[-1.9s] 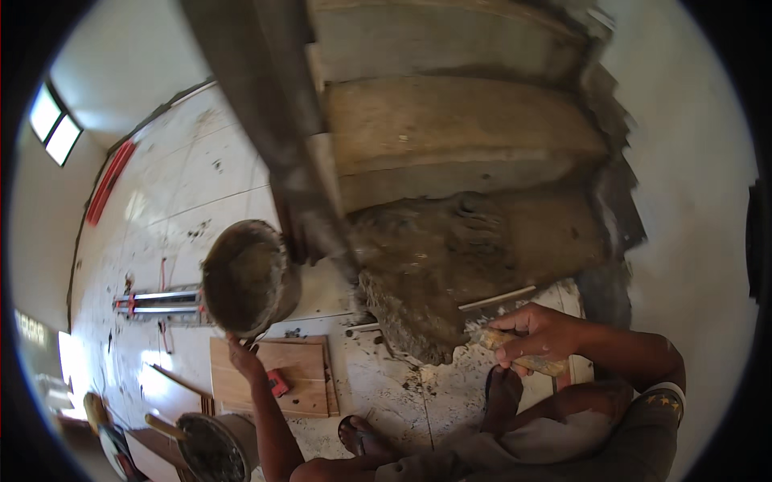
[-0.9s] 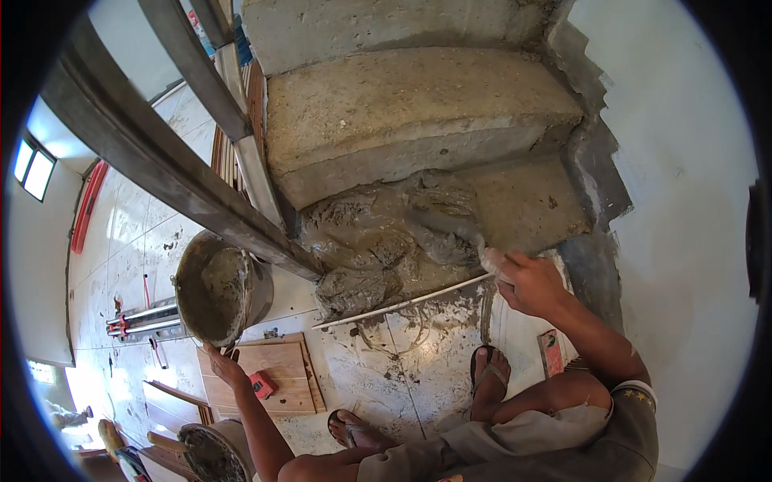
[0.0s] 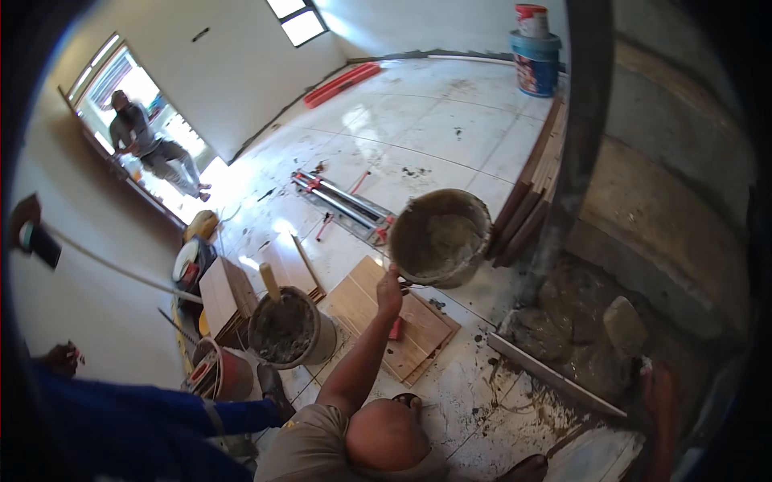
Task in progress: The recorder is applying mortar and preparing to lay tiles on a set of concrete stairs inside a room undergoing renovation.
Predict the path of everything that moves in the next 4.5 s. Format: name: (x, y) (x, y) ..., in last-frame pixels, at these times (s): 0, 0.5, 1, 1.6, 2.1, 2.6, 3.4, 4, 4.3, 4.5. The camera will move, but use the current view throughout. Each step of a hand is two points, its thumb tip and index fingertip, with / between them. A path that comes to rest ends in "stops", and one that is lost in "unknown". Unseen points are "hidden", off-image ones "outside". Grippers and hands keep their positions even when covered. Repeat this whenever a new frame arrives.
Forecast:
wooden-handled steel trowel: (631, 340) (676, 352) (481, 274) (465, 233) (460, 234) (445, 258) (457, 227) (438, 268) (435, 268) (434, 261)
left hand: (390, 265)/(403, 269) (393, 267)/(408, 275) (400, 268)/(412, 275) (411, 273)/(419, 269) stops
right hand: (646, 373)/(652, 370) (674, 391)/(687, 382) (518, 325)/(524, 294) (478, 237)/(482, 237) (475, 232)/(484, 229) (452, 263)/(465, 257) (468, 243)/(472, 228) (435, 280)/(449, 279) (437, 276)/(443, 285) (438, 275)/(443, 283)

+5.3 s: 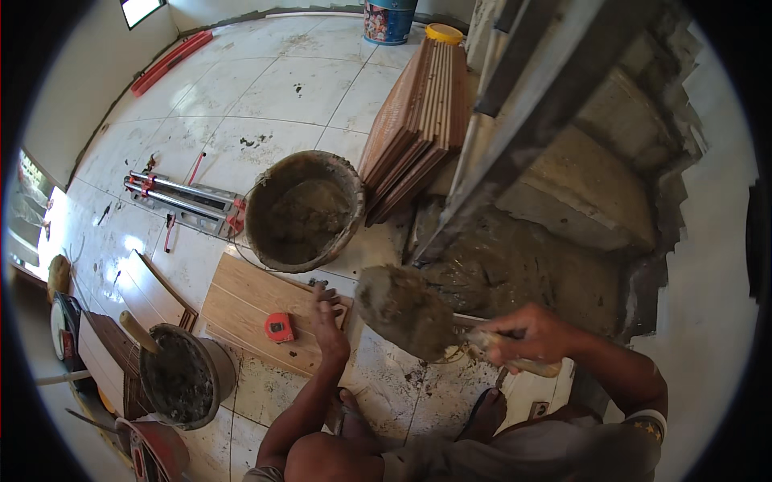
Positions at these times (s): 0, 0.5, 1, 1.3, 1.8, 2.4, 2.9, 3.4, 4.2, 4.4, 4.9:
wooden-handled steel trowel: (442, 330) (516, 302) (496, 294) (486, 286) (479, 289) (476, 294) (476, 297) (500, 299) (519, 285) (496, 289) (506, 273)
left hand: (316, 301)/(315, 283) (405, 299)/(399, 277) (413, 303)/(401, 274) (415, 304)/(404, 271) (419, 315)/(404, 272) (409, 314)/(395, 280) (411, 312)/(396, 276) (414, 316)/(400, 271) (411, 315)/(392, 269) (413, 317)/(396, 269) (403, 322)/(383, 272)
right hand: (491, 353)/(473, 338) (533, 326)/(531, 299) (521, 313)/(519, 293) (523, 311)/(513, 292) (511, 321)/(502, 299) (508, 327)/(500, 305) (506, 331)/(499, 308) (524, 330)/(520, 306) (540, 326)/(541, 301) (519, 321)/(518, 299) (532, 304)/(534, 289)

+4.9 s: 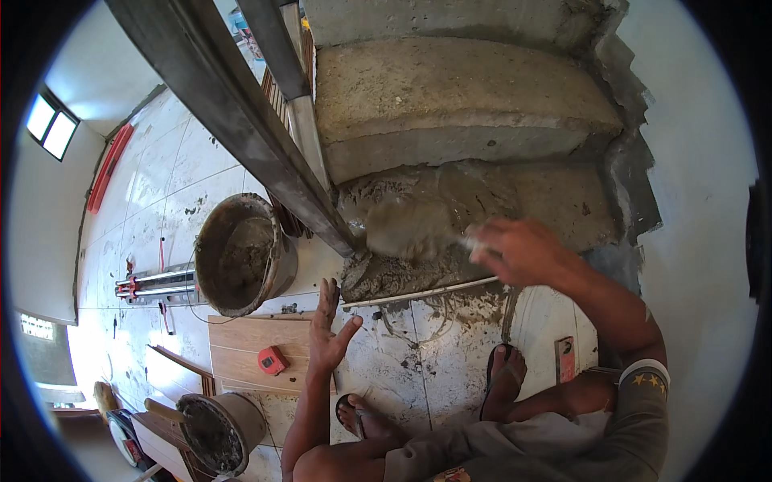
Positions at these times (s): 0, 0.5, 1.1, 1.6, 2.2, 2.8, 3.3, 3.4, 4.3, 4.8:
wooden-handled steel trowel: (434, 234) (459, 197) (433, 221) (404, 217) (478, 213) (492, 226) (532, 210) (523, 224) (570, 235) (580, 223)
left hand: (360, 320)/(323, 280) (364, 326)/(323, 283) (299, 225)/(333, 212) (294, 224)/(324, 201) (268, 285)/(299, 261) (271, 311)/(294, 289) (275, 309)/(297, 288) (274, 309)/(295, 288) (282, 308)/(300, 287) (274, 313)/(280, 293)
right hand: (479, 256)/(478, 237) (493, 223)/(500, 215) (445, 218)/(438, 243) (434, 236)/(447, 232) (504, 237)/(515, 239) (520, 247)/(527, 244) (558, 232)/(562, 233) (554, 242)/(559, 247) (566, 257)/(577, 242) (572, 246)/(581, 234)

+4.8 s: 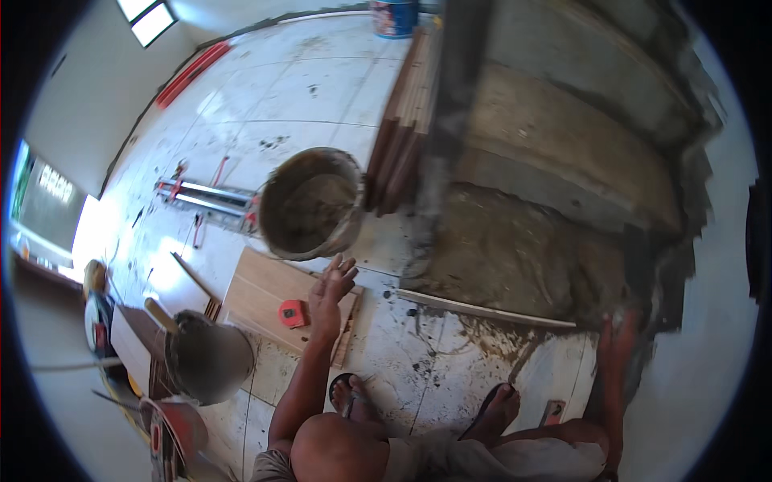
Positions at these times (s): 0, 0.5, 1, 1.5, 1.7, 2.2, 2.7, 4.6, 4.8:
wooden-handled steel trowel: (618, 301) (327, 206) (323, 208) (329, 225) (330, 234) (321, 236) (321, 222) (500, 318) (524, 283)
left hand: (327, 271)/(336, 254) (265, 244)/(253, 243) (281, 232)/(276, 223) (291, 240)/(283, 233) (298, 245)/(286, 235) (291, 245)/(284, 236) (282, 245)/(283, 236) (288, 287)/(294, 274) (326, 286)/(343, 264)
right hand: (604, 319)/(614, 311) (362, 230)/(362, 209) (335, 209)/(343, 209) (330, 231)/(346, 224) (329, 246)/(346, 240) (323, 243)/(344, 247) (326, 232)/(342, 237) (526, 334)/(527, 351) (543, 317)/(542, 310)

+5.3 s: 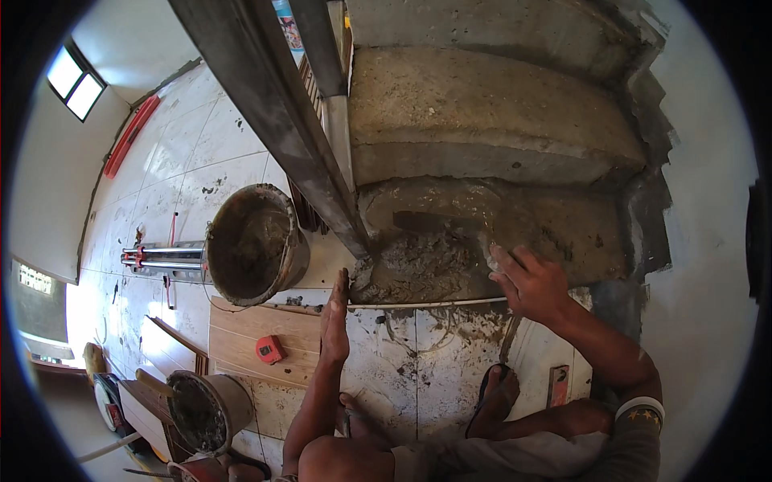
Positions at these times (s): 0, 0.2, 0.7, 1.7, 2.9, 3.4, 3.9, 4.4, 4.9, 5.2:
wooden-handled steel trowel: (458, 233) (456, 238) (438, 253) (473, 219) (295, 263) (316, 301) (299, 303) (279, 303) (247, 278) (243, 275)
mortar bucket with wire handle: (256, 246) (256, 246) (256, 246) (256, 246) (270, 265) (274, 267) (282, 263) (270, 264) (259, 263) (260, 262)
right hand: (496, 279)/(494, 253) (495, 282)/(490, 255) (490, 281)/(482, 256) (521, 256)/(514, 228) (313, 271)/(319, 265) (315, 317)/(330, 309) (293, 318)/(311, 315) (273, 319)/(290, 318) (254, 302)/(263, 298) (254, 295)/(262, 295)

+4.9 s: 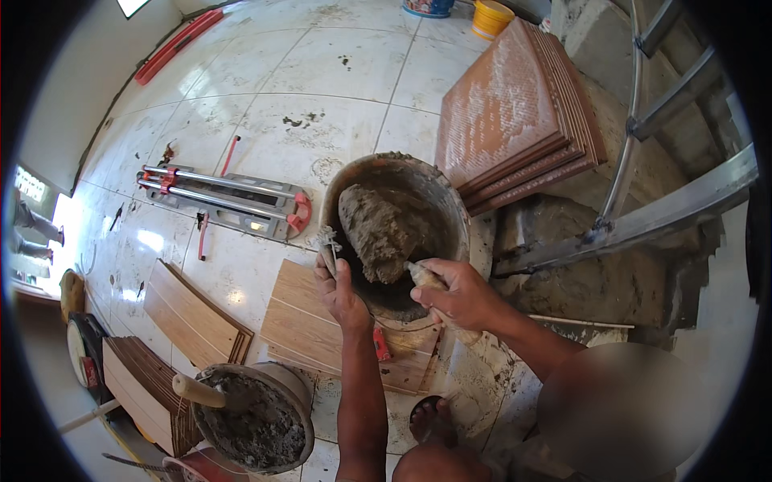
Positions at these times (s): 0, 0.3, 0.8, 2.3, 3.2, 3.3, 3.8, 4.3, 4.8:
wooden-handled steel trowel: (401, 258) (422, 258) (574, 350) (622, 288) (638, 298) (638, 304) (593, 282) (612, 266) (587, 296)
mortar bucket with wire handle: (394, 237) (392, 236) (380, 230) stops
left hand: (340, 262)/(327, 246) (337, 259)/(326, 243) (322, 257)/(317, 239) stops
right hand: (415, 294)/(414, 287) (445, 290)/(445, 289) (593, 384)/(578, 379) (605, 331)/(617, 312) (617, 331)/(629, 317) (616, 333)/(630, 320) (578, 337)/(593, 311) (597, 311)/(612, 291) (573, 357)/(590, 326)

